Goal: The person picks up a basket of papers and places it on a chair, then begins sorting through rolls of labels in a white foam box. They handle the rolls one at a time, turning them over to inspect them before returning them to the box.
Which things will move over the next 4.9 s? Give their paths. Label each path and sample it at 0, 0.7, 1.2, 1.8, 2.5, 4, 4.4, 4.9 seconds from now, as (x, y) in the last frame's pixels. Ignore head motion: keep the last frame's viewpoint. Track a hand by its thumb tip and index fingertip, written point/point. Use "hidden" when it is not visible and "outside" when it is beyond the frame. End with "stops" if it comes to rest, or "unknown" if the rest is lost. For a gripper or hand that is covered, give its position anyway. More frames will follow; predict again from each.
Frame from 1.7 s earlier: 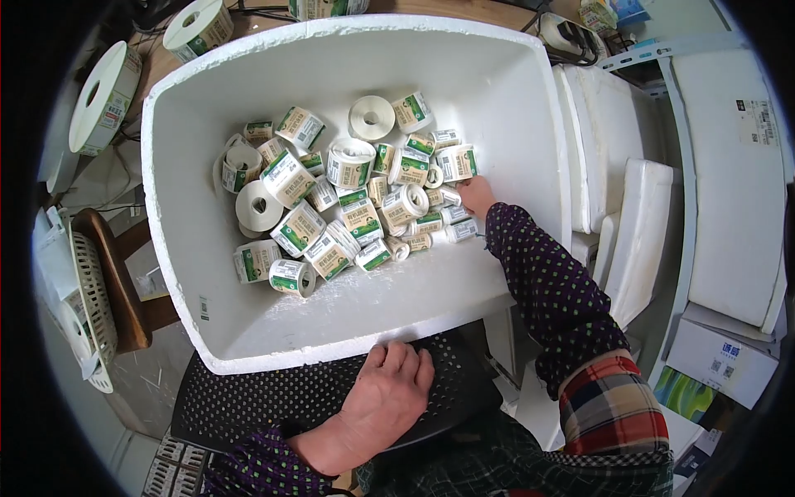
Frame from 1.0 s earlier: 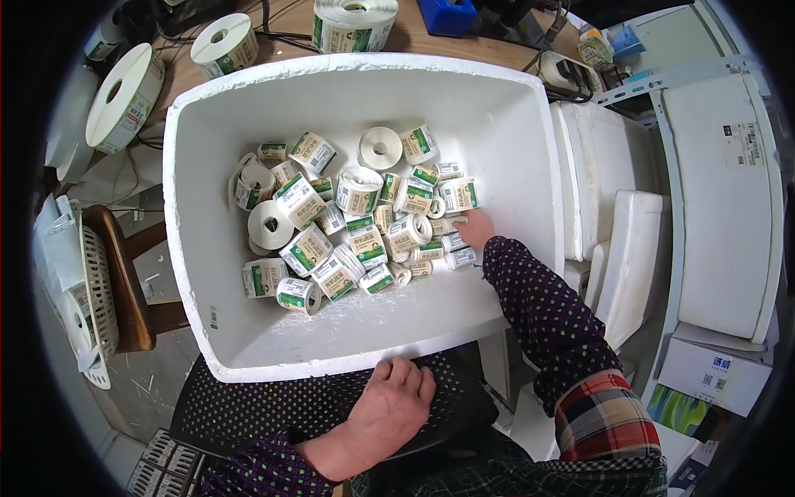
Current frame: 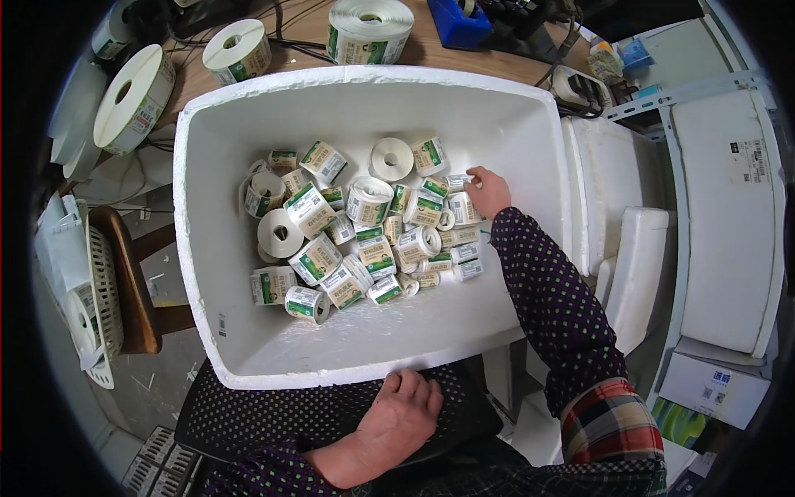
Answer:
medium green and tan label roll: (429, 155) (431, 155) (451, 160) (450, 159) (463, 153) stops
small white label roll: (457, 181) (457, 181) (457, 181) (457, 181) (432, 184) (437, 179) stops
right hand: (466, 186)/(469, 177) (445, 162)/(436, 144) (454, 159)/(459, 172) (459, 156)/(460, 166) (445, 187)/(427, 169) (443, 189)/(434, 169) (438, 186)/(443, 167) (440, 198)/(443, 194)

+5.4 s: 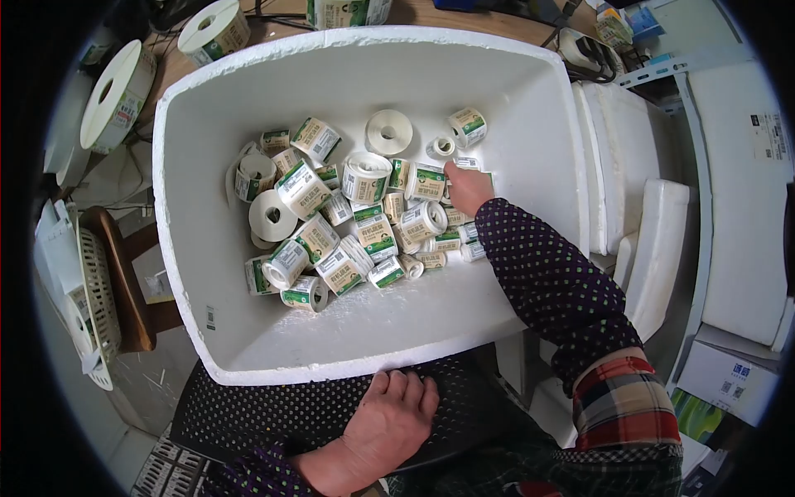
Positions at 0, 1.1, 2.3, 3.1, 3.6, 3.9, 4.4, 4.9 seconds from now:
medium green and tan label roll: (481, 186) (459, 199) (469, 195) (472, 185) stops
left hand: (416, 413)/(423, 382) (413, 413)/(410, 383) (409, 415)/(404, 389) (406, 415)/(401, 390) (409, 408)/(414, 379) (407, 406)/(418, 376) stops
right hand: (454, 188)/(451, 176) (464, 195)/(475, 204) (469, 195)/(471, 204) (496, 241)/(496, 228) (450, 257)/(443, 235) (458, 248)/(446, 224) (461, 251)/(444, 231) (457, 246)/(442, 232)

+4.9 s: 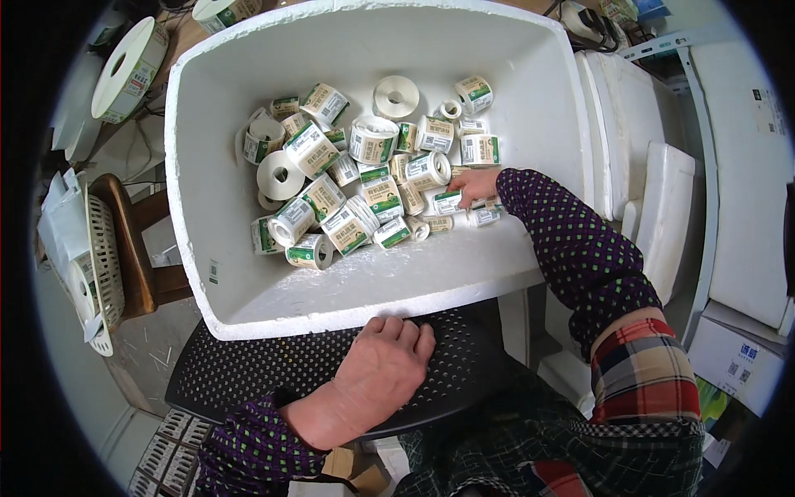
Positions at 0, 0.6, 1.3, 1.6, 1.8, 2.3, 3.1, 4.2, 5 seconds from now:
small green and white label roll: (447, 200) (461, 208) (479, 219) (479, 219) (479, 219) hidden hidden hidden hidden
small tan and green label roll: (470, 175) (470, 175) (470, 175) (470, 175) (470, 175) (470, 175) (454, 193) (450, 209) (441, 202)
right hand: (464, 209)/(450, 196) (453, 225)/(449, 214) (439, 217)/(437, 218) (441, 205)/(439, 214) (442, 203)/(441, 214) (448, 227)/(462, 215) (456, 204)/(454, 181) (442, 197)/(464, 194) (448, 190)/(454, 186)

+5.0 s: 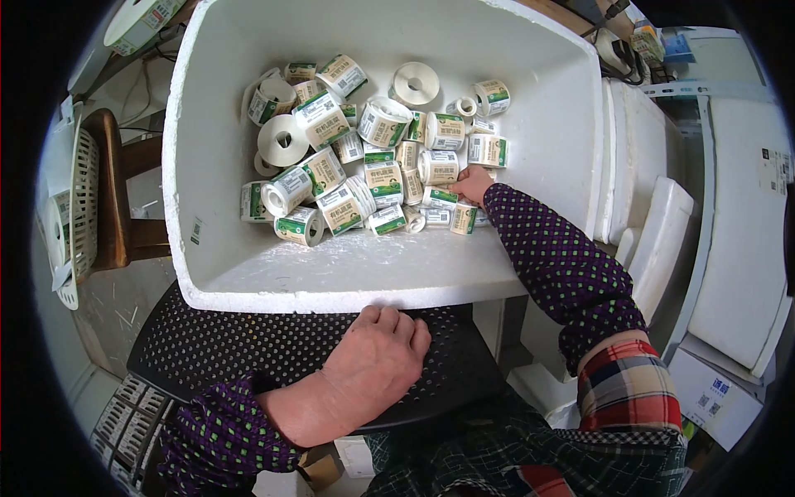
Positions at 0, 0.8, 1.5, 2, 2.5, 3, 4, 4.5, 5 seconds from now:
large white label roll: (415, 84) (415, 84) (415, 84) (415, 84) (415, 84) (415, 84) (430, 81) (431, 81) (412, 87)
right hand: (448, 187)/(455, 184) (447, 187)/(454, 187) (443, 176)/(449, 172) (446, 161)/(453, 178) (454, 161)/(464, 183) (449, 141)/(462, 130) (434, 98)/(445, 79) (439, 94)/(451, 79) (421, 89)/(429, 81)

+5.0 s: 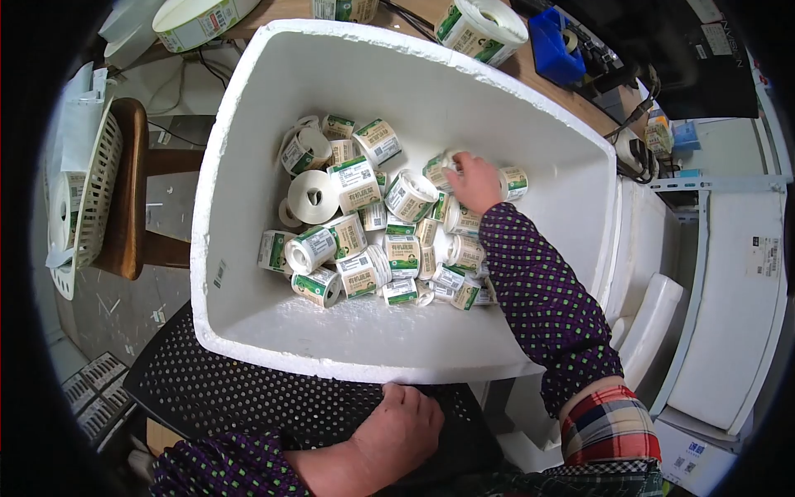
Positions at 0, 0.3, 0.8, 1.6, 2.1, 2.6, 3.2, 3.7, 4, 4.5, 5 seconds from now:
large loosely wound label roll: (411, 196) (411, 196) (403, 196) (501, 206) (509, 207) stops
small tan and green label roll: (426, 232) (426, 232) (426, 232) (426, 232) (426, 232) (426, 232) (426, 232) (426, 232) (425, 230) (448, 227) (460, 236)
right hand: (451, 171)/(459, 164) (440, 183)/(450, 176) (400, 221)/(403, 184) (487, 229)/(493, 192) (443, 212)/(438, 190) (452, 216)/(448, 194) (452, 208)/(449, 192) (431, 248)/(432, 222) (422, 246)/(431, 219) (445, 214)/(435, 211) (467, 202)/(430, 221)

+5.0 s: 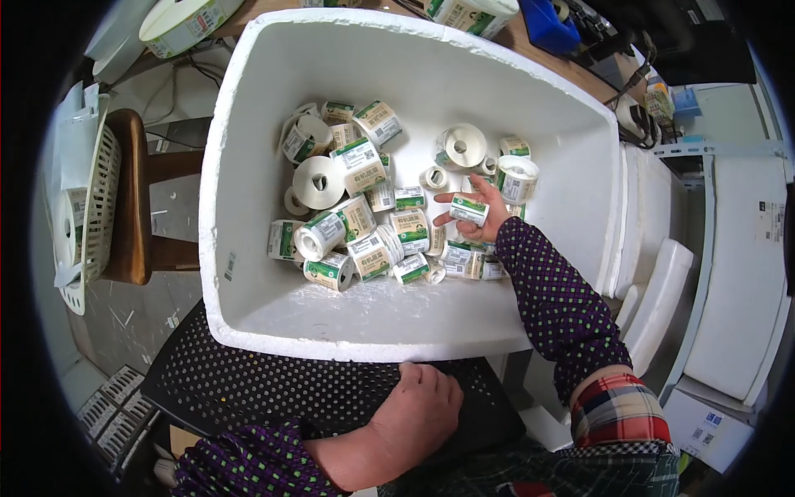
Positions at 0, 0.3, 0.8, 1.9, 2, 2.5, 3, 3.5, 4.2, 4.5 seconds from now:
thin green and white label roll: (410, 198) (410, 198) (410, 198) (405, 197) (408, 194) (424, 196) (435, 197) (445, 203) stops
right hand: (473, 175)/(437, 197) (462, 195)/(446, 202) (469, 193)/(440, 208) (396, 204)/(417, 192) (401, 202)/(422, 188) (438, 208)/(439, 196) (428, 210)/(450, 193) (449, 217)/(452, 192) (437, 225)/(448, 217) (438, 231)/(443, 231)

